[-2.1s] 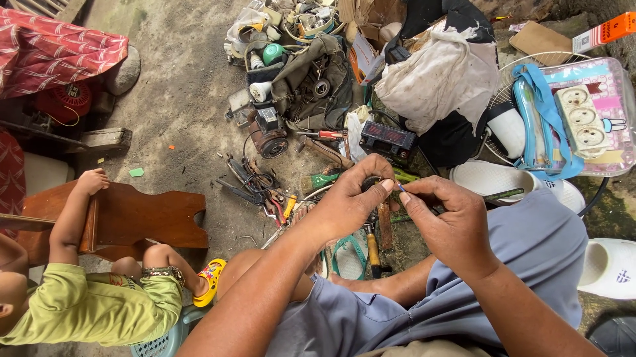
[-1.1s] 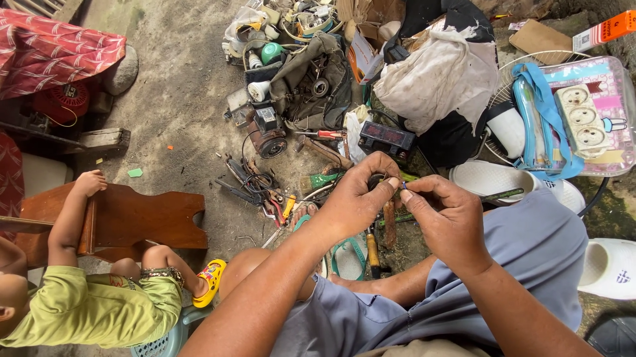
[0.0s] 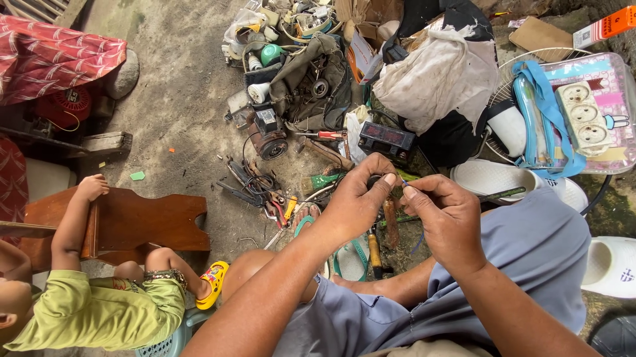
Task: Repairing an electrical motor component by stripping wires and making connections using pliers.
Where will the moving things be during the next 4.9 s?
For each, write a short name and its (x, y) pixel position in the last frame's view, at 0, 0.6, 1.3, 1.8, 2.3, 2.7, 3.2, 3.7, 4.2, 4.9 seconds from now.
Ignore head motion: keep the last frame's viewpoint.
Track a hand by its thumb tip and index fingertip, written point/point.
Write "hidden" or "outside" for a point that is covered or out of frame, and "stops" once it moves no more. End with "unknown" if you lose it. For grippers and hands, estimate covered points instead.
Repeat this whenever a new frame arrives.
small round black motor component with yellow terminals: (374, 181) (370, 181) (381, 187) (383, 175) (385, 162) (384, 165) (381, 169) (379, 170) (384, 178) (387, 179)
short thin blue wire: (415, 213) (399, 187) (403, 192) (404, 185) (408, 162) (406, 169) (407, 199) (412, 204) (421, 209) (406, 176)
left hand: (388, 175)/(396, 180) (384, 176)/(392, 181) (387, 189)/(393, 185) (385, 183)/(394, 181) (397, 159)/(399, 157) (397, 158)/(400, 157) (395, 162)/(403, 163) (392, 161)/(400, 160) (377, 152)/(393, 150) (380, 160)/(399, 158)
right hand: (408, 191)/(407, 190) (403, 193)/(404, 192) (412, 193)/(412, 198) (409, 193)/(409, 191) (408, 167)/(408, 172) (402, 173)/(405, 179) (405, 174)/(407, 175) (410, 176)/(406, 176) (413, 174)/(407, 177) (407, 180)/(407, 183)

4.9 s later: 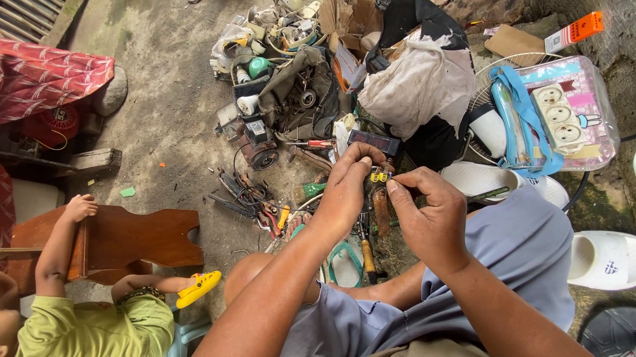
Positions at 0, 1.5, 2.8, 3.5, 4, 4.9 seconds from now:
short thin blue wire: (392, 178) (400, 171) (381, 224) (380, 226) (380, 227) (374, 231)
left hand: (366, 163)/(385, 161) (398, 178)/(391, 170) (391, 189)/(396, 183) stops
right hand: (392, 182)/(392, 185) (399, 178)/(404, 179) (410, 181)/(407, 185) (405, 183)/(400, 182) (415, 174)/(403, 173) (409, 173)/(403, 193)

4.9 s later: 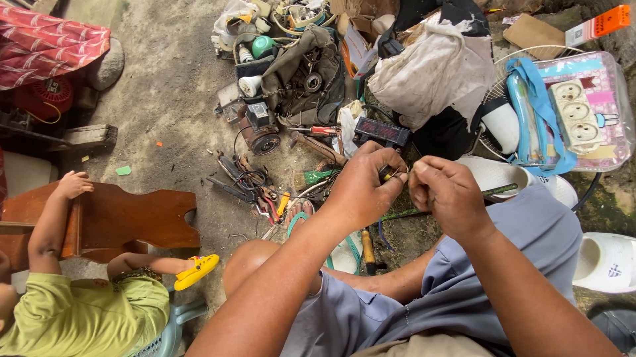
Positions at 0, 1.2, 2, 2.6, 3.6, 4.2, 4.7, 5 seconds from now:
short thin blue wire: (381, 222) (382, 214) (380, 217) (378, 221) (385, 213) (384, 207) (408, 203) (404, 172)
left hand: (399, 176)/(402, 174) (391, 175)/(396, 171) (391, 175)/(394, 172) (392, 176)/(395, 171) (393, 172)/(398, 170) (395, 164)/(403, 164) (374, 151)/(388, 150) (379, 159)/(397, 158)
right hand: (420, 164)/(412, 184) (410, 167)/(407, 163) (414, 165)/(409, 162) (423, 158)/(410, 183) (415, 169)/(410, 161) (398, 185)/(398, 180) (410, 181)/(413, 177) (407, 182)/(405, 180)

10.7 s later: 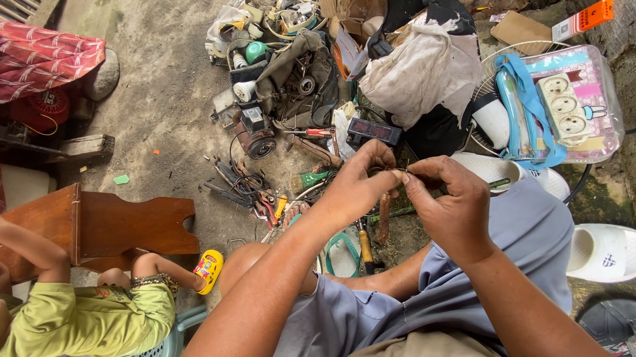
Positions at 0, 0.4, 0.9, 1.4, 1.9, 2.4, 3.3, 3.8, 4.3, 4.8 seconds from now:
short thin blue wire: (405, 174) (408, 174) (410, 212) (387, 213) (386, 210) (385, 215) (406, 167) (399, 171) stops
left hand: (394, 172)/(397, 166) (402, 178)/(407, 169) (398, 181)/(404, 174) (392, 183)/(399, 176) (387, 181)/(393, 174) (389, 184)/(396, 179) (385, 151)/(397, 153) (373, 163)/(384, 158) (380, 165)/(390, 163) (381, 165)/(391, 163)
right hand: (409, 173)/(410, 171) (408, 174)/(413, 178) (413, 176)/(408, 173) (413, 181)/(410, 182) (419, 172)/(413, 169) (409, 180)/(404, 178) (410, 174)/(411, 173) (402, 176)/(399, 175) stops

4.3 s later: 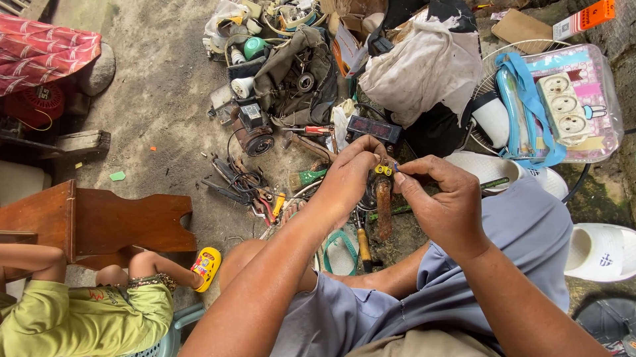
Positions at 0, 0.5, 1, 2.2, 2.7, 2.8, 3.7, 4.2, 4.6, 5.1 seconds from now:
left hand: (379, 162)/(389, 160) (380, 162)/(391, 160) (377, 163)/(388, 161) (380, 163)/(393, 163) (384, 167)/(397, 167) (387, 167)/(400, 168) (387, 174)/(393, 173) (376, 165)/(391, 166) (386, 171)/(395, 167) (382, 170)/(394, 170)

